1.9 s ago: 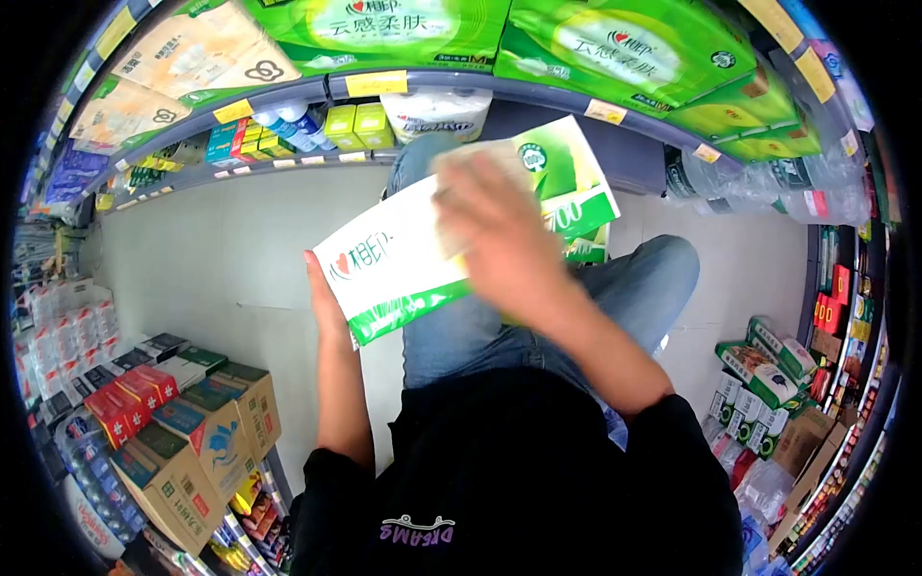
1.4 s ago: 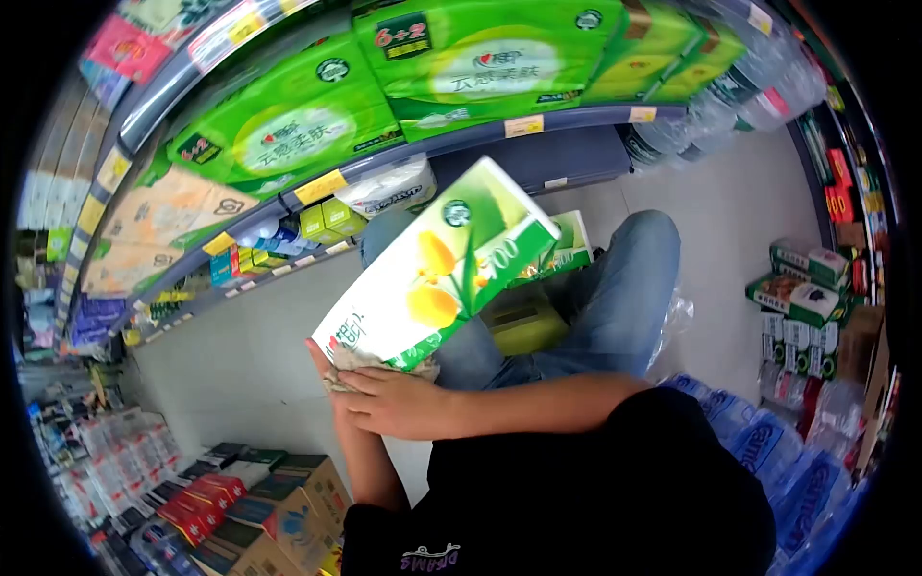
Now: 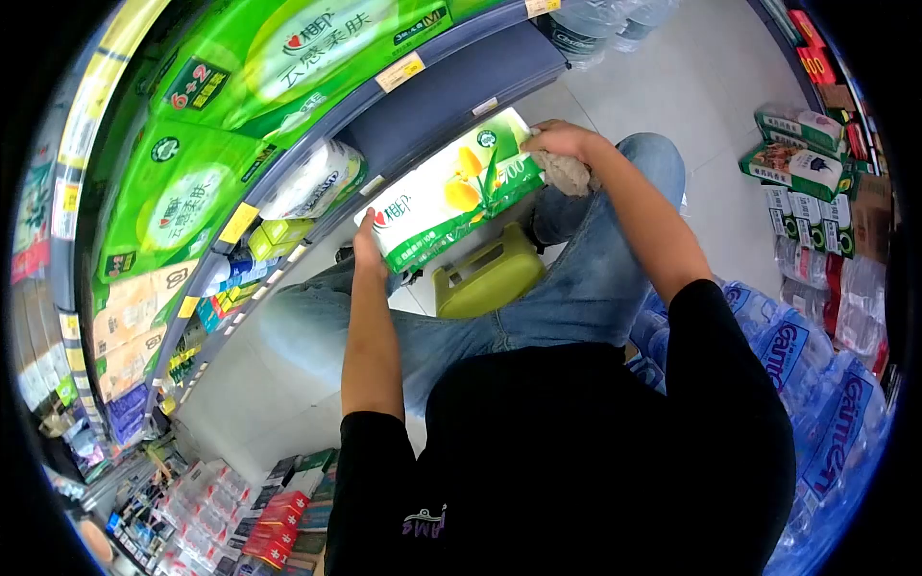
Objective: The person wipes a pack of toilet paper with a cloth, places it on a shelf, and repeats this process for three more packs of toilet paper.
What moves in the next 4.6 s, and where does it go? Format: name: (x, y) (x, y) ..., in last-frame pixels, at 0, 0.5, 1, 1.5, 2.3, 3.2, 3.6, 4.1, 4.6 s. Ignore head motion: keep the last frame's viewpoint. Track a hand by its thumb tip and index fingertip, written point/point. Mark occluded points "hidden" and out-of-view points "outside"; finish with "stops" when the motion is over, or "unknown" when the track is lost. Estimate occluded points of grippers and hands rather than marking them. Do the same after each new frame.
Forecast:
beige wiping cloth: (565, 171) (566, 158) (704, 238) (679, 253) stops
green and white toilet paper pack: (449, 192) (470, 194) (462, 196) (459, 197) (461, 196) (451, 202) (457, 197) stops
right hand: (522, 147)/(522, 146) (542, 126)/(549, 122) (718, 217)/(716, 214) (752, 195)/(745, 197) (824, 195)/(812, 217) (777, 170)/(771, 198) (800, 540)/outside (777, 567)/outside outside

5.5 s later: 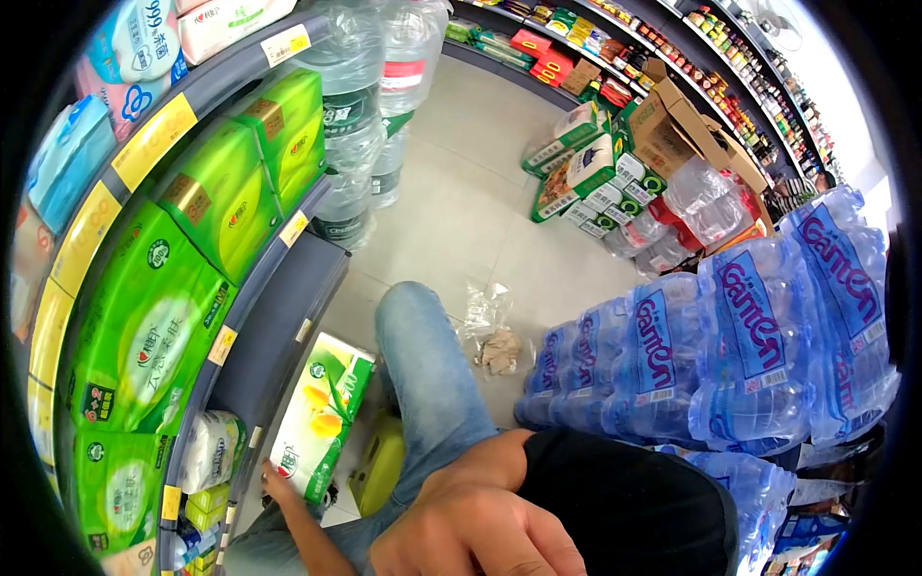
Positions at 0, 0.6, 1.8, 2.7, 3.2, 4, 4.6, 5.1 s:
right hand: outside outside (424, 363)/(400, 392) (579, 560)/outside (584, 558)/outside outside outside outside

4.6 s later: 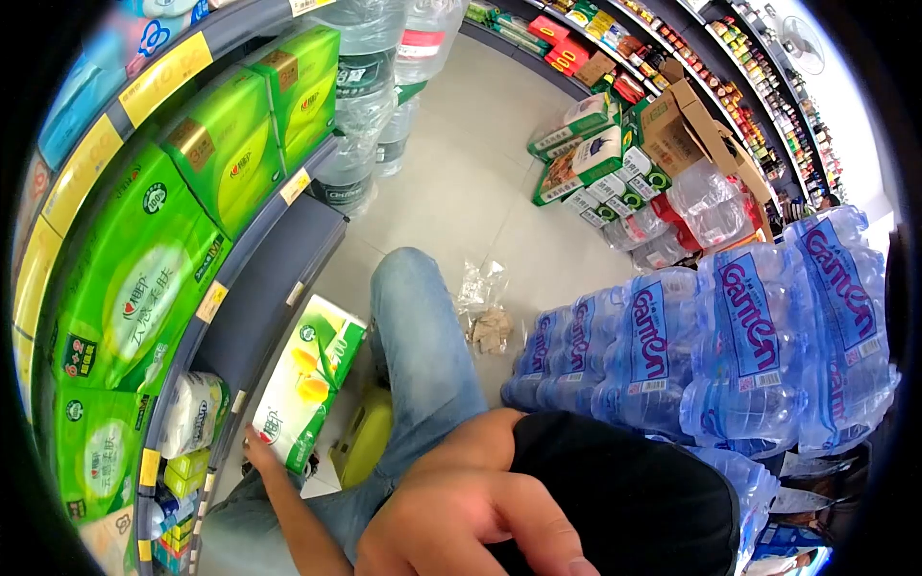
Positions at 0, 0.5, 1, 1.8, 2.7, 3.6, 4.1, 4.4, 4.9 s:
right hand: (574, 567)/outside outside (569, 572)/outside outside outside outside outside outside outside

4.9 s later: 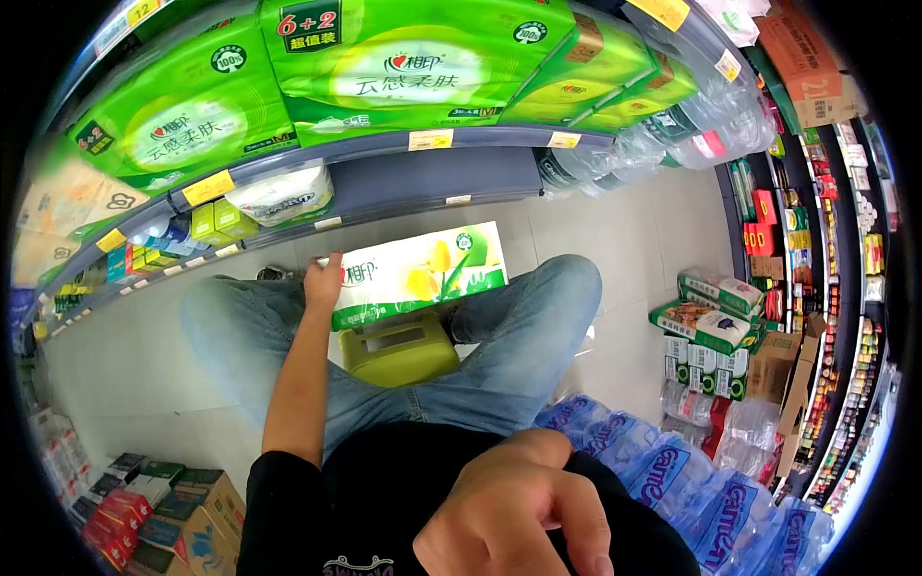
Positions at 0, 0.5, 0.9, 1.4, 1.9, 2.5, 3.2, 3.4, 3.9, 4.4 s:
green and white toilet paper pack: (418, 274) (418, 274) (415, 275) (416, 275) (416, 275) (406, 278) (424, 253) (438, 192) (434, 165) (421, 173)
left hand: (337, 249)/(322, 258) (337, 250)/(323, 258) (337, 250)/(323, 258) (337, 250)/(323, 260) (337, 250)/(324, 260) (337, 250)/(324, 259) (331, 236)/(336, 245) (364, 203)/(351, 195) (364, 165)/(354, 160) (357, 182)/(337, 173)
right hand: (617, 575)/outside (623, 574)/outside (623, 568)/outside (616, 570)/outside outside (453, 284)/(460, 281) (503, 204)/(511, 219) (517, 171)/(519, 180) (489, 155)/(493, 155) (470, 168)/(471, 169)

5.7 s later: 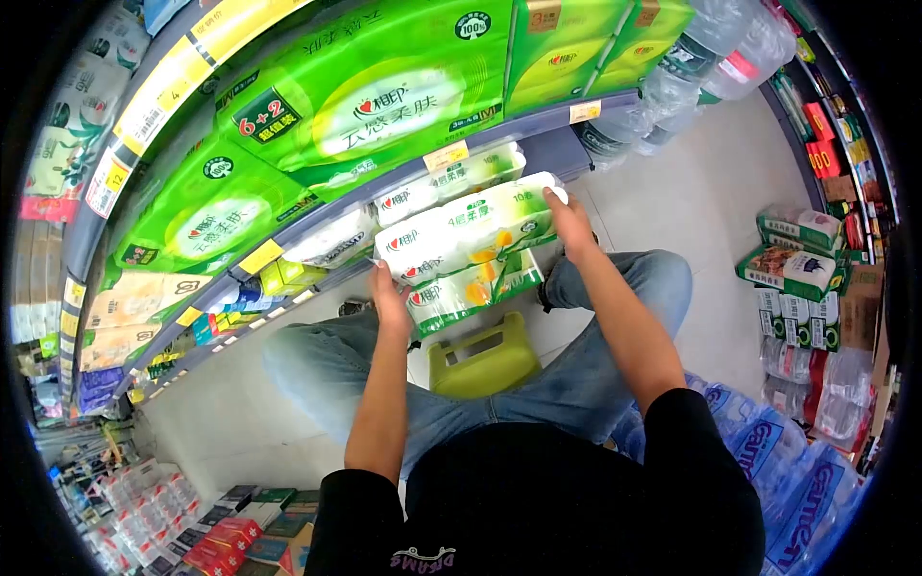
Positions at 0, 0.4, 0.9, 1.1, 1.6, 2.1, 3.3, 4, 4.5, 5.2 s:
green and white toilet paper pack: (473, 230) (464, 185) (456, 178) (456, 179) (457, 179) (456, 170) stops
green and white toilet paper pack: (477, 291) (477, 291) (477, 291) (477, 291) (477, 291) (476, 285) (480, 288) (474, 402) (489, 403) (574, 368)
green and white toilet paper pack: hidden hidden hidden hidden hidden hidden (463, 235) (453, 326) (459, 321) (567, 278)
left hand: (377, 264)/(388, 260) (400, 230)/(387, 214) (390, 204)/(383, 194) (391, 211)/(381, 202) (391, 221)/(377, 204) (391, 290)/(403, 302) (385, 285)/(397, 278) (363, 437)/(341, 392) (337, 367)/(364, 356) (434, 306)/(451, 296)
right hand: (548, 188)/(552, 190) (556, 158)/(551, 158) (539, 126)/(529, 127) (535, 131)/(526, 132) (548, 132)/(536, 136) (518, 226)/(523, 244) (550, 225)/(544, 231) (640, 347)/(611, 313) (594, 317)/(577, 296) (675, 301)/(642, 299)

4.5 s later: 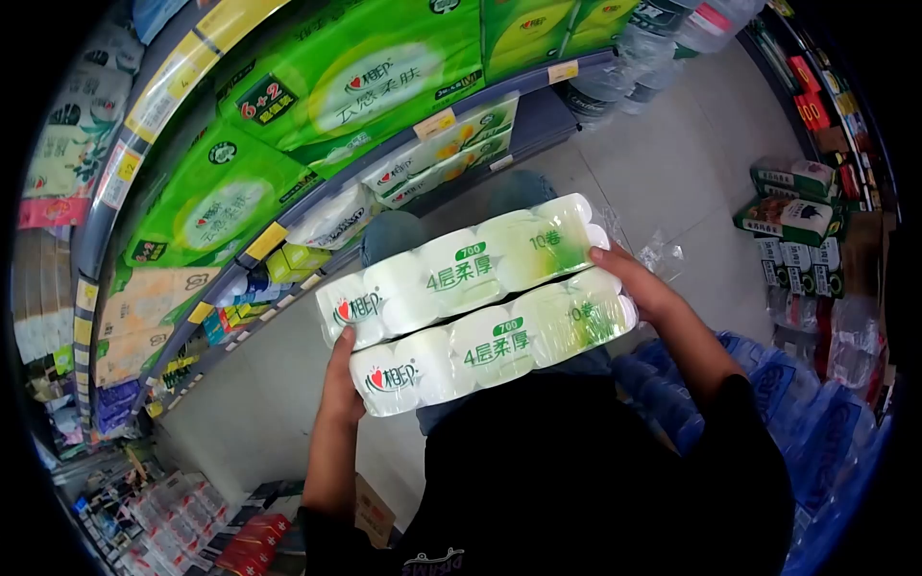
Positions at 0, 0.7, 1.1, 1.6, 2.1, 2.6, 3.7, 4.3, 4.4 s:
green and white toilet paper pack: (497, 346) (601, 298) (652, 199) (615, 146) (591, 147) (601, 134) (582, 110) (638, 143) (634, 143)
green and white toilet paper pack: (461, 269) (559, 220) (647, 169) (612, 136) (596, 139) (603, 126) (578, 104) (605, 115) (602, 116)
left hand: (348, 327)/(373, 317) (434, 252)/(451, 246) (595, 128)/(594, 142) (574, 92)/(568, 104) (552, 90)/(539, 91) (575, 129)/(565, 102) (576, 165)/(573, 123) (590, 148)/(590, 115) (588, 151)/(590, 118)
right hand: (589, 252)/(572, 239) (668, 237)/(637, 240) (705, 225)/(680, 218) (652, 189)/(631, 183) (636, 188)/(616, 184) (637, 176)/(624, 172) (596, 138)/(596, 149) (620, 125)/(613, 131) (616, 127)/(612, 132)

